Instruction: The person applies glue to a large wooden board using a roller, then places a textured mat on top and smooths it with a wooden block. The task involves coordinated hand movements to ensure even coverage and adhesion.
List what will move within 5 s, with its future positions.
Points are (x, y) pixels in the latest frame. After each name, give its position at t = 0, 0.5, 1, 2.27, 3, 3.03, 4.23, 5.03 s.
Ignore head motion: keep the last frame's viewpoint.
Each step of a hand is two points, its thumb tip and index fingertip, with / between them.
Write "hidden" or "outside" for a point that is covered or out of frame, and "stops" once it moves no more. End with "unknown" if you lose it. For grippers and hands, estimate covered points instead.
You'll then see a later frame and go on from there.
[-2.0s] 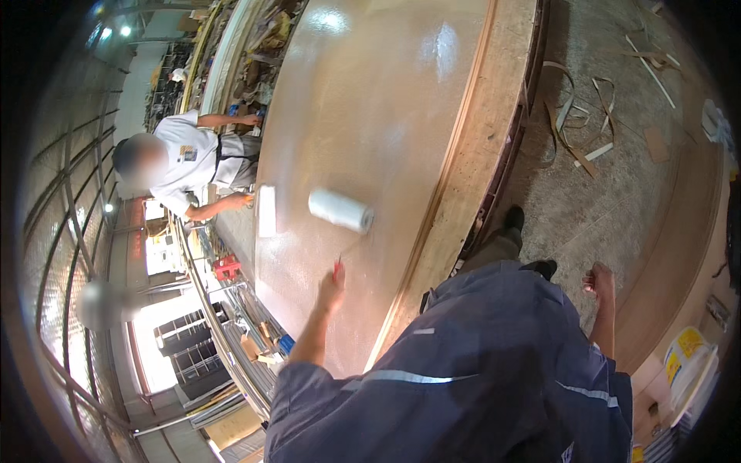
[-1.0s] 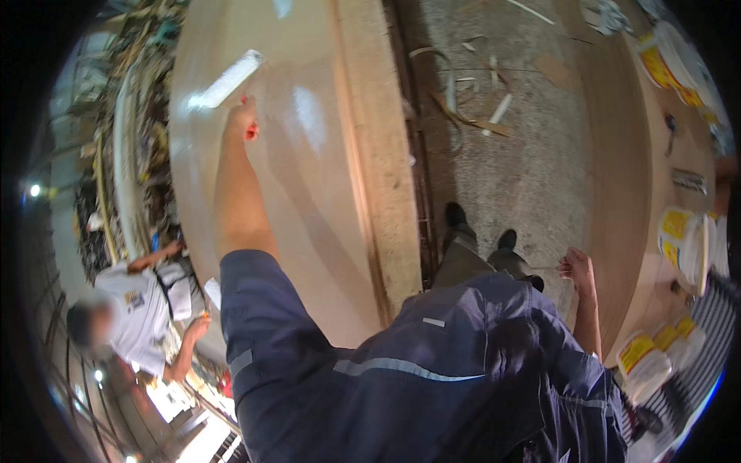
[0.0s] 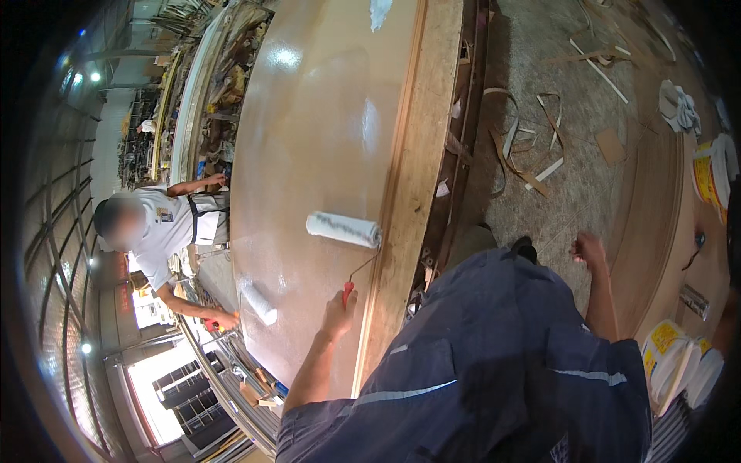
white paint roller with red handle: (344, 229) (380, 8) outside outside (345, 77) (346, 70) (311, 204) outside
left hand: (354, 292)/(350, 299) (386, 42)/(376, 65) (393, 4)/(383, 24) (330, 10)/(322, 24) (348, 118)/(340, 130) (349, 109)/(341, 123) (323, 246)/(320, 266) (338, 11)/(330, 15)
right hand: (579, 234)/(576, 238) (589, 266)/(585, 269) (585, 233)/(580, 238) (602, 193)/(597, 197) (577, 109)/(575, 113) (576, 108)/(574, 112) (588, 123)/(586, 129) (592, 131)/(589, 137)

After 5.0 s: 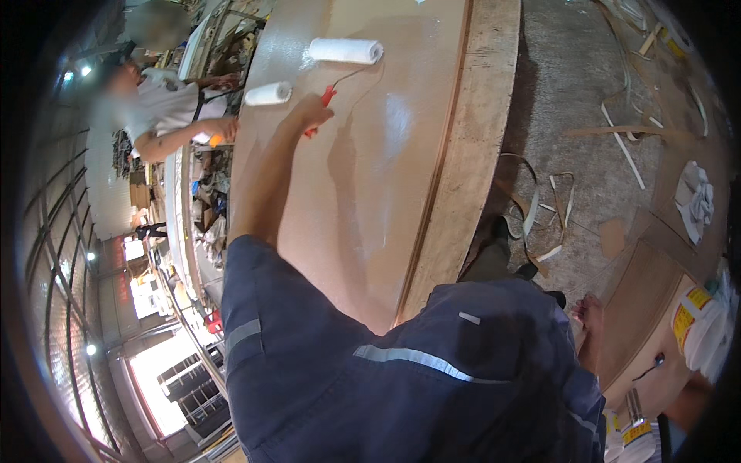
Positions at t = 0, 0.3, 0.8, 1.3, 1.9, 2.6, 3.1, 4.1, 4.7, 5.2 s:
white paint roller with red handle: (345, 51) (372, 80) (364, 206) outside outside outside outside outside (372, 30) outside
left hand: (327, 119)/(316, 125) (371, 161)/(363, 161) (390, 275)/(382, 285) (397, 31)/(386, 60) outside/(428, 3) (434, 40)/(422, 67) outside (336, 15)/(327, 39) (401, 69)/(394, 89) (416, 22)/(407, 40)
right hand: (587, 294)/(582, 298) (592, 281)/(588, 282) (624, 203)/(619, 204) (635, 213)/(630, 220) (624, 173)/(620, 180) (619, 184)/(615, 190) (625, 184)/(620, 190) (632, 151)/(626, 154) (620, 102)/(616, 107) (615, 48)/(612, 54)

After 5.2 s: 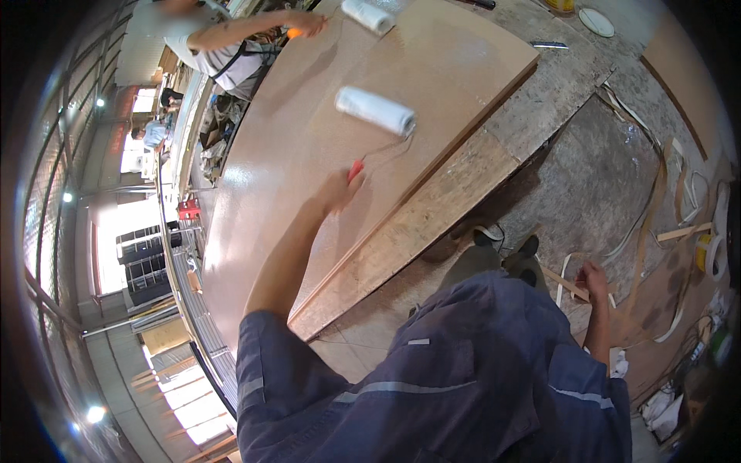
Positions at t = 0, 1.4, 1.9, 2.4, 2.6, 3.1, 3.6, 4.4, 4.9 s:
white paint roller with red handle: (375, 111) (491, 53) (399, 2) (514, 72) (516, 73) (374, 24) (485, 48) (331, 30) (538, 72)
left hand: (365, 177)/(353, 185) (421, 231)/(419, 237) (416, 225)/(414, 239) (414, 221)/(414, 235) (413, 223)/(414, 236) (409, 219)/(413, 233) (405, 224)/(409, 235) (400, 225)/(403, 235) (403, 225)/(408, 235)
right hand: (584, 263)/(579, 263) (566, 91)/(565, 80) (460, 1)/(463, 3) (594, 112)/(588, 101) (595, 113)/(590, 104) (424, 4)/(433, 9) (560, 40)/(552, 39) (372, 18)/(386, 23) (607, 83)/(604, 84)

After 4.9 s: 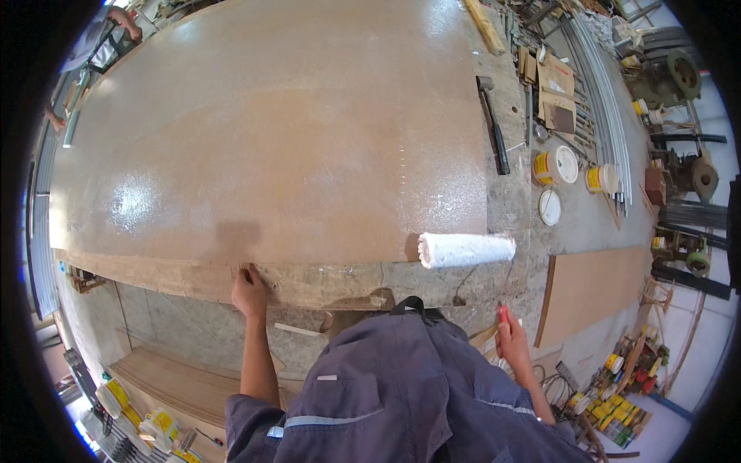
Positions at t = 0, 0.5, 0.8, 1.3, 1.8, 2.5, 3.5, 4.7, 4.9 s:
white paint roller with red handle: (467, 250) (472, 57) (447, 120) (431, 180) (231, 79) (320, 214) (356, 180) (192, 199) (160, 190)
left hand: (251, 266)/(250, 274) (249, 260)/(248, 272) (249, 263)/(248, 274) (278, 336)/(283, 344) (360, 379)/(362, 381) (332, 354)/(335, 356) (278, 355)/(285, 354) (213, 339)/(220, 340) (212, 345)/(219, 346)
right hand: (502, 315)/(501, 307) (484, 87)/(482, 107) (498, 186)/(493, 181) (506, 213)/(501, 203) (274, 93)/(289, 108) (395, 196)/(389, 186) (420, 207)/(430, 206) (196, 193)/(214, 189) (161, 176)/(174, 171)

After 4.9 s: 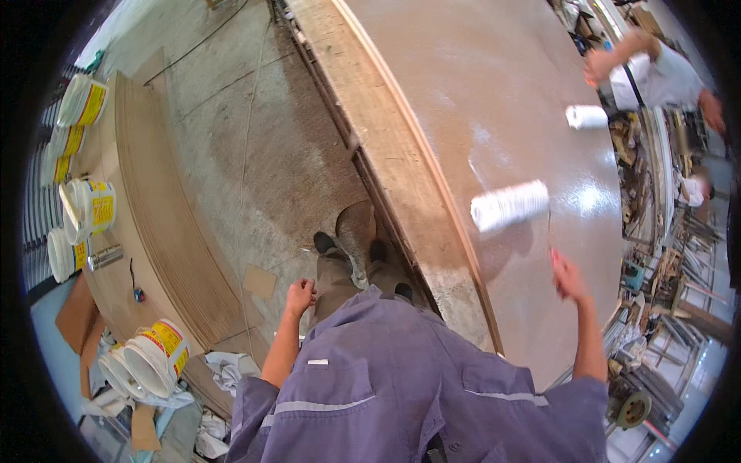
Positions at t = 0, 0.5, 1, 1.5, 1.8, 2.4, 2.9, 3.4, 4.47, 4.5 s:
white paint roller with red handle: (509, 205) (399, 26) (498, 212) outside outside (418, 42) outside outside outside outside
left hand: (311, 280)/(312, 285) (282, 290)/(285, 294) (266, 233)/(269, 239) (240, 225)/(245, 235) (229, 184)/(234, 194) (229, 113)/(230, 123) (188, 178)/(192, 187) (202, 116)/(206, 124) (198, 40)/(198, 48) (200, 38)/(199, 46)
right hand: (555, 260)/(549, 257) (455, 82)/(454, 98) (523, 277)/(517, 275) outside/(474, 2) outside (470, 62)/(467, 71) outside outside outside outside

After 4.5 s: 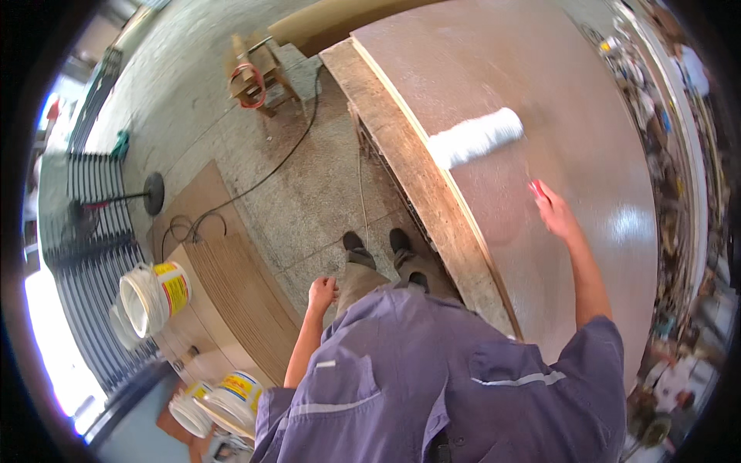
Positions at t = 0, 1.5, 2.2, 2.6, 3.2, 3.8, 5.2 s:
white paint roller with red handle: (475, 138) (476, 40) (487, 44) (500, 15) (378, 75) (468, 381) (548, 450)
left hand: (331, 279)/(332, 284) (276, 151)/(276, 157) (263, 114)/(262, 120) (257, 116)/(254, 120) (298, 125)/(299, 125) (366, 218)/(367, 207) (482, 385)/(478, 375)
right hand: (535, 191)/(534, 179) (486, 98)/(485, 99) (478, 86)/(473, 100) (475, 43)/(470, 51) (328, 149)/(348, 147) (373, 382)/(392, 376) (511, 462)/(515, 457)

